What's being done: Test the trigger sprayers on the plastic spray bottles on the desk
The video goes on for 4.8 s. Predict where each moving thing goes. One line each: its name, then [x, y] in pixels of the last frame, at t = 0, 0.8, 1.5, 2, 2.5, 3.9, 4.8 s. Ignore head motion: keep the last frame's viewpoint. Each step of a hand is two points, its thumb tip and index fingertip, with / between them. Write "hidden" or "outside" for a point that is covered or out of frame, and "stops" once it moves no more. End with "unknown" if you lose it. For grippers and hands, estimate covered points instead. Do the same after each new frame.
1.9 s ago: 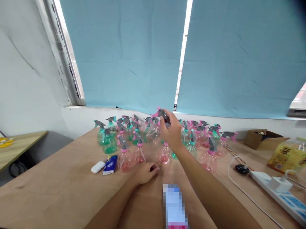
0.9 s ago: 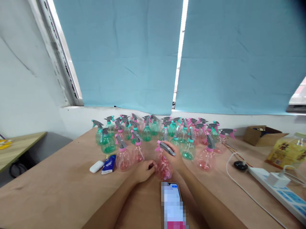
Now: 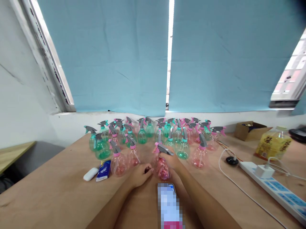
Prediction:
pink spray bottle: [163, 166] [162, 165] [163, 165] [161, 166] [152, 154] [146, 149] [146, 149]
right hand: [161, 157]/[157, 154] [163, 155]/[158, 152] [164, 155]/[158, 151] [159, 153]/[155, 149] [163, 133]/[159, 137] [154, 130]/[153, 122] [157, 144]/[158, 134]

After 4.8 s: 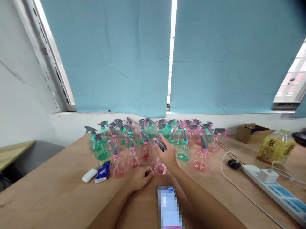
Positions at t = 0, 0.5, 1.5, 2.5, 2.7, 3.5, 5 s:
pink spray bottle: [160, 162] [162, 165] [164, 165] [164, 166] [164, 165] [165, 164] [163, 150]
right hand: [157, 146]/[159, 135] [159, 152]/[154, 150] [161, 154]/[158, 153] [162, 154]/[158, 152] [162, 154]/[159, 153] [163, 151]/[164, 141] [165, 151]/[167, 143]

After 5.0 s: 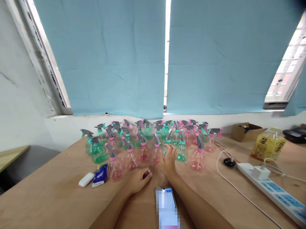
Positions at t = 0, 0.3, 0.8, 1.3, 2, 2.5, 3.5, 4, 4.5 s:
green spray bottle: [167, 147] [167, 147] [171, 142] [172, 166] [165, 167] [162, 169] stops
left hand: [151, 174]/[149, 178] [151, 174]/[149, 178] [151, 174]/[149, 179] [155, 179]/[160, 172] [155, 180]/[159, 172] [145, 177]/[148, 180] [146, 179]/[148, 184] stops
right hand: [162, 152]/[164, 144] [164, 147]/[164, 141] [169, 139]/[168, 133] [165, 147]/[168, 142] [161, 156]/[156, 150] [159, 158]/[155, 155] [160, 159]/[155, 159] [160, 160]/[155, 159] [159, 160]/[152, 157]

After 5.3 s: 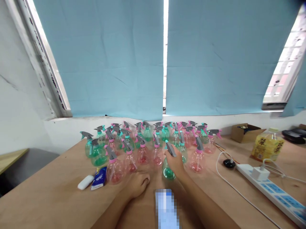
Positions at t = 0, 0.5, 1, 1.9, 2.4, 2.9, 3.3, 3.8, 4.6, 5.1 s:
green spray bottle: [169, 166] [168, 156] [167, 152] [164, 147] stops
green spray bottle: [182, 152] [182, 152] [182, 152] [182, 152] [181, 153] [173, 157] [162, 169] stops
right hand: [167, 152]/[166, 150] [167, 144]/[170, 139] [167, 141]/[170, 136] [166, 140]/[170, 129] [175, 139]/[177, 141] [171, 142]/[169, 141] [162, 151]/[161, 141] [157, 158]/[152, 154] [159, 159]/[153, 157] [158, 159]/[151, 157]

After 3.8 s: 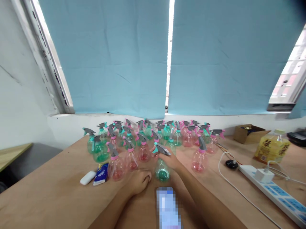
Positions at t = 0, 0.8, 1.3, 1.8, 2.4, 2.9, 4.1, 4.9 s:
green spray bottle: [163, 168] [163, 168] [163, 168] [162, 169] [163, 169] [162, 169] [182, 152] [185, 152]
right hand: [159, 157]/[153, 152] [161, 158]/[155, 155] [160, 158]/[153, 155] [160, 157]/[154, 154] [159, 158]/[153, 155] [158, 157]/[155, 156] [180, 148]/[188, 138] [195, 139]/[201, 133]

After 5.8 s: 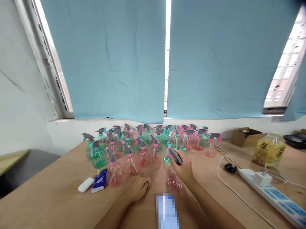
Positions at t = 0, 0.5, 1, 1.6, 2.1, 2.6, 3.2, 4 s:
pink spray bottle: [175, 175] [168, 171] [164, 172] [164, 172] [164, 172] [164, 172] [164, 172] [197, 166]
left hand: [146, 184]/[148, 189] [146, 184]/[149, 189] [146, 183]/[148, 189] [147, 184]/[148, 189] [147, 183]/[148, 189] [146, 183]/[148, 189] [147, 184]/[149, 189] [136, 190]/[143, 188]
right hand: [173, 157]/[172, 151] [164, 159]/[159, 157] [161, 162]/[155, 160] [162, 163]/[156, 159] [162, 162]/[156, 159] [160, 162]/[156, 160] [161, 160]/[158, 158] [195, 158]/[199, 151]

